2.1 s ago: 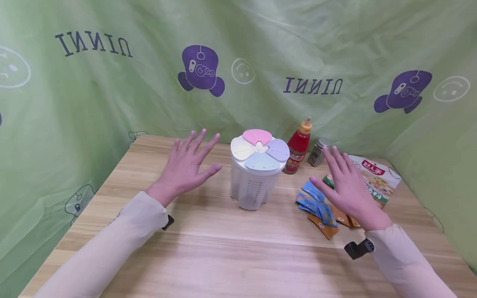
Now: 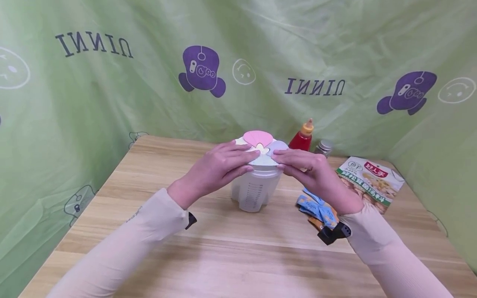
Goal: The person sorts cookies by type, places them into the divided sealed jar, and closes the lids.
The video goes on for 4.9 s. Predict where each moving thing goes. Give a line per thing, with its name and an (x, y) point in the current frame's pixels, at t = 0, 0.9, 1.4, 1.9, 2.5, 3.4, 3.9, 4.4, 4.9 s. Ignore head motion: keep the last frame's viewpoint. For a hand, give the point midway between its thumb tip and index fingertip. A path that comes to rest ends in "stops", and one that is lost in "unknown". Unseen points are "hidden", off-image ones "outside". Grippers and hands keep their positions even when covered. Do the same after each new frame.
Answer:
light blue jar lid flap: (264, 161) (264, 149) (265, 146) stops
blue cookie packet: (312, 195) (312, 195) (312, 195) (312, 195) (312, 195) (314, 190) (315, 190) (317, 186) (317, 168)
left hand: (255, 164) (253, 155) stops
right hand: (279, 166) (278, 149) (276, 144) (277, 143) (299, 147) (313, 189) (313, 186) (317, 179) (319, 162)

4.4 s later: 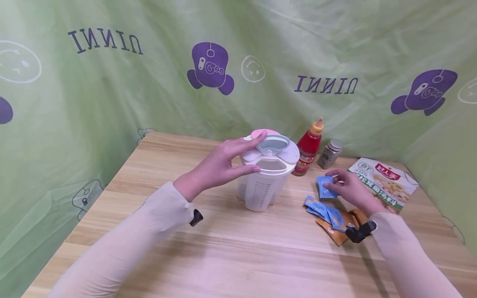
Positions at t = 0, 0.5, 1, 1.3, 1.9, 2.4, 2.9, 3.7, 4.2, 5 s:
blue cookie packet: (326, 187) (326, 169) (322, 144) (302, 144) (273, 158) (267, 167) (255, 196) stops
right hand: (326, 180) (328, 163) (326, 136) (309, 137) (280, 154) (276, 170) (274, 174) (307, 157) (315, 179) (310, 198)

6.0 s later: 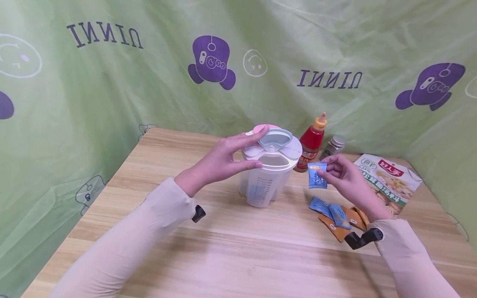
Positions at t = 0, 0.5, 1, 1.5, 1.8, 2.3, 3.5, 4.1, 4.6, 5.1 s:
blue cookie packet: (317, 175) (319, 154) (309, 143) (290, 145) (281, 151) (274, 160) (260, 189) stops
right hand: (322, 169) (330, 150) (324, 140) (303, 143) (293, 150) (285, 160) (284, 165) (319, 173) (338, 209) (335, 209)

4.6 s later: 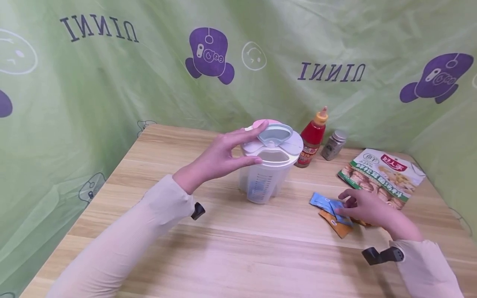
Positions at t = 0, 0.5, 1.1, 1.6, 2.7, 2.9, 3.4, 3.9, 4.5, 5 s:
blue cookie packet: (341, 211) (339, 210) (337, 207) (336, 204) (341, 205) (343, 200) (333, 170) (304, 143) (272, 156) (268, 166)
right hand: (339, 206) (337, 205) (334, 202) (334, 200) (336, 201) (340, 194) (340, 166) (316, 138) (284, 156) (280, 164)

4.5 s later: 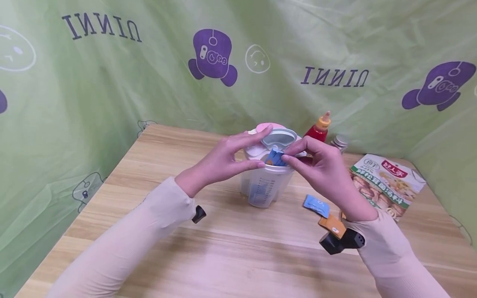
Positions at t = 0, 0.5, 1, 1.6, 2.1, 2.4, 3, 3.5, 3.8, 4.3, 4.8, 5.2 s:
blue cookie packet: (276, 160) (271, 169) (264, 182) hidden hidden hidden hidden hidden hidden hidden hidden hidden
blue cookie packet: (317, 206) (317, 206) (317, 206) (317, 206) (317, 206) (317, 206) (316, 204) (319, 203) (318, 198) (309, 182) (296, 147) (278, 158)
right hand: (287, 159) (283, 168) (282, 171) (283, 169) (321, 156) (318, 178) (311, 202) (313, 195) (314, 190) (310, 173) (307, 142) (290, 158)

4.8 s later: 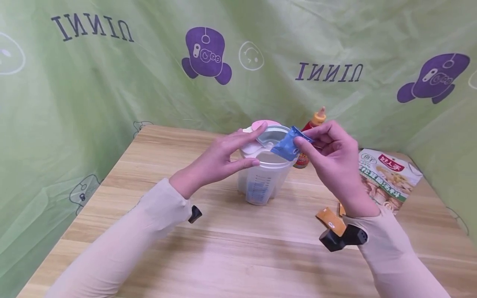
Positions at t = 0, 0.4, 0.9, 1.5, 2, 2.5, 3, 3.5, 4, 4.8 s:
light blue jar lid flap: (273, 135) (273, 135) (273, 135) (273, 135) (273, 135) (274, 136) (272, 137) (273, 140) (274, 147) (271, 157)
blue cookie packet: (291, 144) (273, 155) (270, 161) (264, 177) hidden hidden hidden hidden hidden hidden
left hand: (261, 145) (261, 145) (261, 145) (261, 145) (262, 146) (262, 146) (263, 141) (262, 141) (263, 148) (263, 157)
right hand: (302, 139) (285, 155) (280, 164) (278, 165) (288, 153) (292, 134) (286, 136) (288, 140) (288, 149) (288, 163)

